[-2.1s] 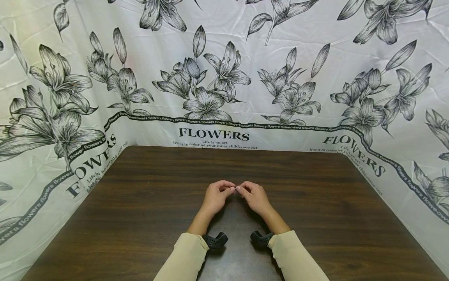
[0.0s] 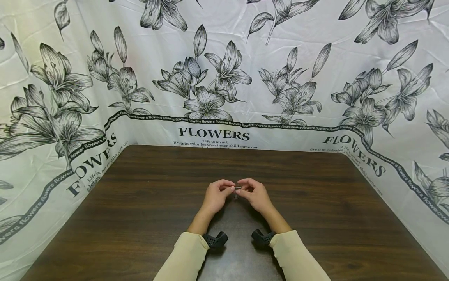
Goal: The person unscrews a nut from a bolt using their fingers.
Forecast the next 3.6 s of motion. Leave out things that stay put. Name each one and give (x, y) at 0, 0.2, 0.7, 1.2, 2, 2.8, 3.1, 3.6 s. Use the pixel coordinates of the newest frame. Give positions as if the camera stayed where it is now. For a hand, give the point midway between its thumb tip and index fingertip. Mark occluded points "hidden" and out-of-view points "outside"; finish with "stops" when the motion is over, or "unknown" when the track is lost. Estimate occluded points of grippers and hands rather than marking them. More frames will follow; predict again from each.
small metal bolt: (236, 187) (236, 188) (237, 187) (237, 188) (225, 190) (213, 193) stops
small silver nut: (236, 194) (218, 211) stops
left hand: (230, 188) (230, 188) (230, 187) (230, 188) (218, 189) (207, 195) stops

